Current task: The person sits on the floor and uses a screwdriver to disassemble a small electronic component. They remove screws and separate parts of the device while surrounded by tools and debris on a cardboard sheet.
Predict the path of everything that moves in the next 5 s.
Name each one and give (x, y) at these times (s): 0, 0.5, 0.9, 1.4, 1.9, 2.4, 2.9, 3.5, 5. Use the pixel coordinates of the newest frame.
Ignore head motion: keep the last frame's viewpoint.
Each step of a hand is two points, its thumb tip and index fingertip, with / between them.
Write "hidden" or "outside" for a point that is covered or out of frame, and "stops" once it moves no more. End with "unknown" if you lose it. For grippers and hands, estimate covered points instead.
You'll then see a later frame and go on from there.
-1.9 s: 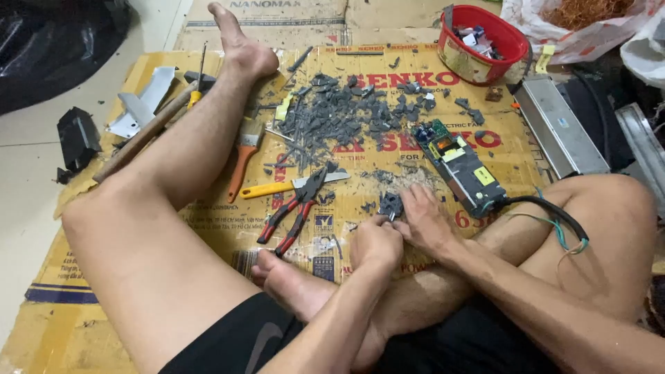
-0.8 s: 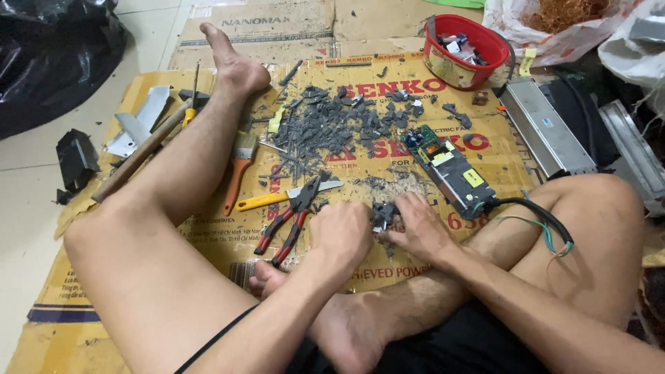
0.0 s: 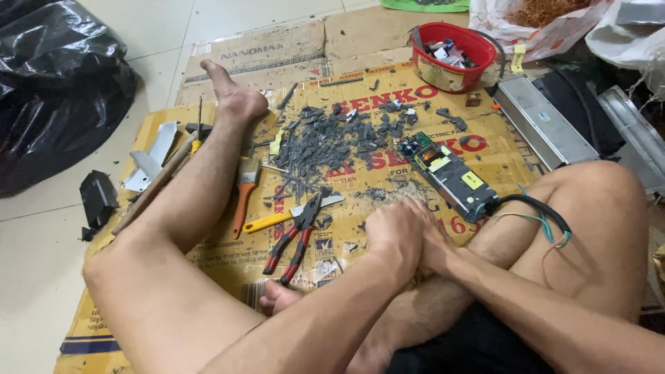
small thin metal screwdriver: hidden hidden hidden (364, 221) (368, 223) (373, 225) (377, 226) (376, 226) (358, 240)
left hand: (194, 72)/(218, 76) (188, 74)/(218, 79) (192, 72)/(210, 73) (188, 69)/(213, 72) (187, 68)/(219, 77) (186, 72)/(214, 75) (193, 74)/(209, 78) (184, 70)/(207, 77) (177, 74)/(198, 80)
right hand: (391, 226)/(397, 213) (386, 220)/(391, 201) (388, 219)/(395, 208) (368, 230)/(394, 208) (377, 242)/(392, 212) (394, 224)/(393, 213) (375, 231)/(395, 212) (376, 226)/(392, 212) (380, 241)/(371, 209)

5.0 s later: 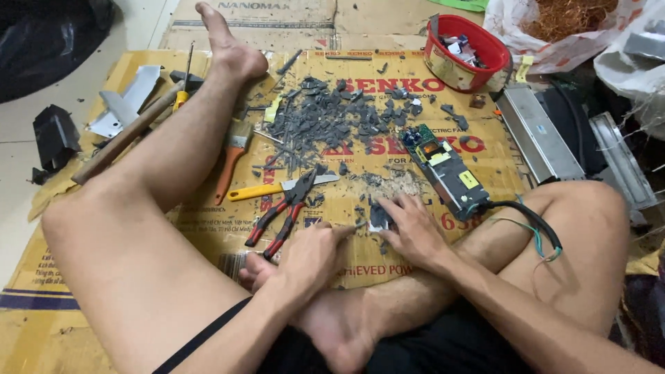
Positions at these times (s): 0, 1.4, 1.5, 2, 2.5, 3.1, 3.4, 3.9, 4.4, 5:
small thin metal screwdriver: (356, 226) hidden hidden (368, 226) (366, 223) (365, 212) (365, 212) (368, 209) (370, 205) (368, 216)
left hand: (191, 10)/(210, 25) (188, 9)/(217, 30) (199, 17)/(206, 23) (192, 14)/(210, 24) (215, 18)/(205, 22) (244, 65)/(201, 9) (190, 15)/(215, 26) (193, 16)/(207, 22) (192, 10)/(225, 33) (194, 9)/(227, 30)
right hand: (382, 231)/(377, 197) (384, 230)/(379, 202) (392, 230)/(384, 199) (387, 230)/(385, 200) (383, 229)/(385, 195) (388, 229)/(385, 200) stops

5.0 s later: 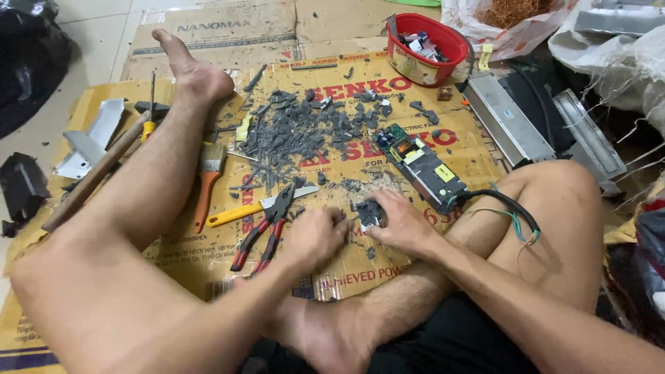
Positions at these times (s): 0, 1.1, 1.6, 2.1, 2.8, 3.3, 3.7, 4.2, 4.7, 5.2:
small gray-coated metal electronic component: (370, 214) (366, 220) (361, 218) (365, 214) (362, 219) (367, 216) (364, 216) (366, 217) (362, 218) (360, 227)
small thin metal screwdriver: (350, 219) (348, 236) (347, 232) (349, 231) (347, 213) (351, 210) (354, 208) (358, 205) (349, 232) (353, 242)
left hand: (146, 35)/(186, 51) (145, 41)/(161, 46) (144, 40)/(168, 48) (177, 40)/(160, 46) (147, 40)/(167, 44) (170, 38)/(176, 43) (157, 39)/(189, 50) (180, 37)/(174, 40) (142, 39)/(170, 48) (152, 43)/(159, 48)
right hand: (373, 230)/(366, 199) (361, 231)/(364, 204) (364, 212)/(366, 211) (372, 221)/(367, 207) (368, 208)/(361, 202) (368, 221)/(361, 209) (371, 224)/(364, 206) (372, 226)/(362, 197) (368, 223)/(359, 206) (371, 238)/(355, 206)

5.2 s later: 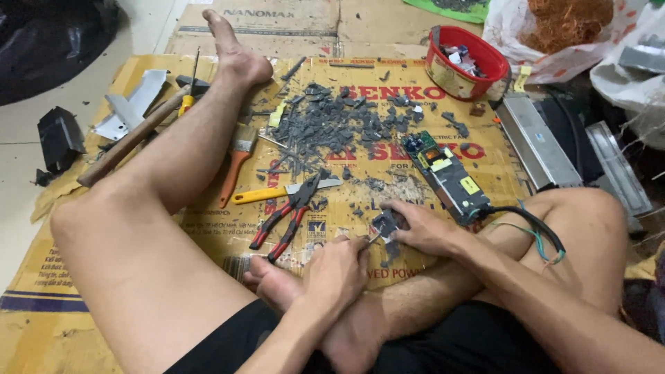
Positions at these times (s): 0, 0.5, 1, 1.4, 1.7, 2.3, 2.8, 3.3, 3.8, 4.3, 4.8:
small gray-coated metal electronic component: (386, 224) (388, 219) (390, 217) (388, 218) (390, 217) (391, 216) (395, 213) (391, 204) (393, 215) (389, 214) (388, 206)
small thin metal screwdriver: (372, 240) (370, 235) (375, 241) (375, 238) (380, 228) (379, 227) (382, 232) (369, 227) (385, 234) (386, 235) (380, 222)
left hand: (209, 18)/(211, 24) (208, 12)/(230, 32) (210, 10)/(242, 33) (208, 9)/(236, 32) (210, 11)/(237, 35) (208, 11)/(233, 25) (214, 18)/(225, 21) (198, 9)/(227, 33) (244, 66)/(222, 14) (385, 239)/(389, 236) (377, 235)/(385, 235)
right hand: (396, 237)/(382, 204) (396, 231)/(388, 200) (396, 228)/(388, 199) (395, 229)/(388, 202) (398, 228)/(390, 202) (399, 226)/(391, 205) (403, 225)/(391, 202) (390, 206)/(395, 192) (396, 235)/(391, 200) (388, 235)/(397, 214) (385, 225)/(398, 203)

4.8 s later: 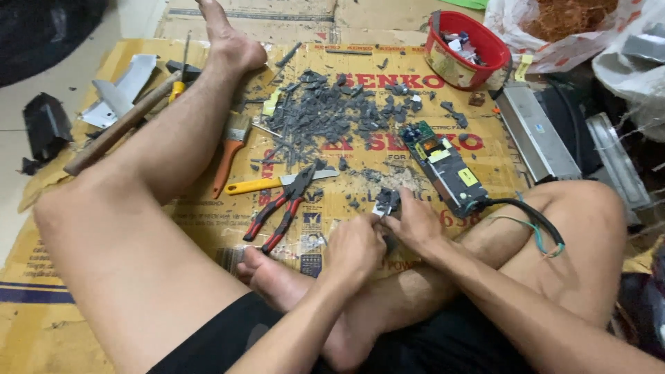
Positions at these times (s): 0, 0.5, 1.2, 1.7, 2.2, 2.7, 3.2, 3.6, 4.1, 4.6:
small thin metal screwdriver: (379, 217) (383, 219) (391, 220) (392, 216) (395, 208) (383, 229) (382, 229) (390, 225) (375, 227) (369, 232)
left hand: (376, 231)/(383, 231) (382, 227)/(388, 224) (381, 227)/(377, 227) (387, 228)/(389, 234) (389, 224)/(388, 229) (387, 240)/(392, 234) (378, 238)/(386, 233) (380, 233)/(380, 239) (376, 230)/(377, 229) (366, 244)/(366, 237)
right hand: (383, 221)/(397, 198) (392, 222)/(395, 194) (396, 222)/(395, 199) (400, 217)/(398, 198) (398, 216)/(404, 195) (391, 231)/(391, 205) (389, 235)/(388, 204) (393, 233)/(390, 204) (383, 231)/(390, 202) (377, 229)/(397, 207)

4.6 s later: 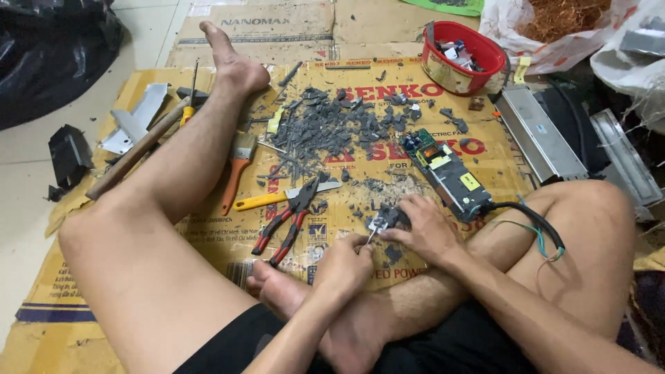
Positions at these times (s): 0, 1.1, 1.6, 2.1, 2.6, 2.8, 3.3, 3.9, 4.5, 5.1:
small thin metal screwdriver: (370, 238) (369, 241) (361, 234) (364, 230) hidden hidden hidden (368, 228) (364, 233) (372, 221)
left hand: (367, 250)/(368, 243) (363, 254)/(361, 248) (360, 248)/(359, 243) (353, 242)/(360, 235) (364, 222)/(362, 222) (377, 219)/(374, 222) (350, 234)/(353, 244) (357, 232)/(363, 235) (349, 242)/(357, 240) (371, 229)/(365, 235)
right hand: (379, 235)/(398, 213) (403, 217)/(406, 224) (390, 224)/(380, 194) (380, 233)/(381, 209) (384, 234)/(381, 207) (394, 237)/(382, 207) (383, 234)/(381, 210) (378, 236)/(379, 210) (385, 231)/(389, 203) (379, 232)/(386, 207)

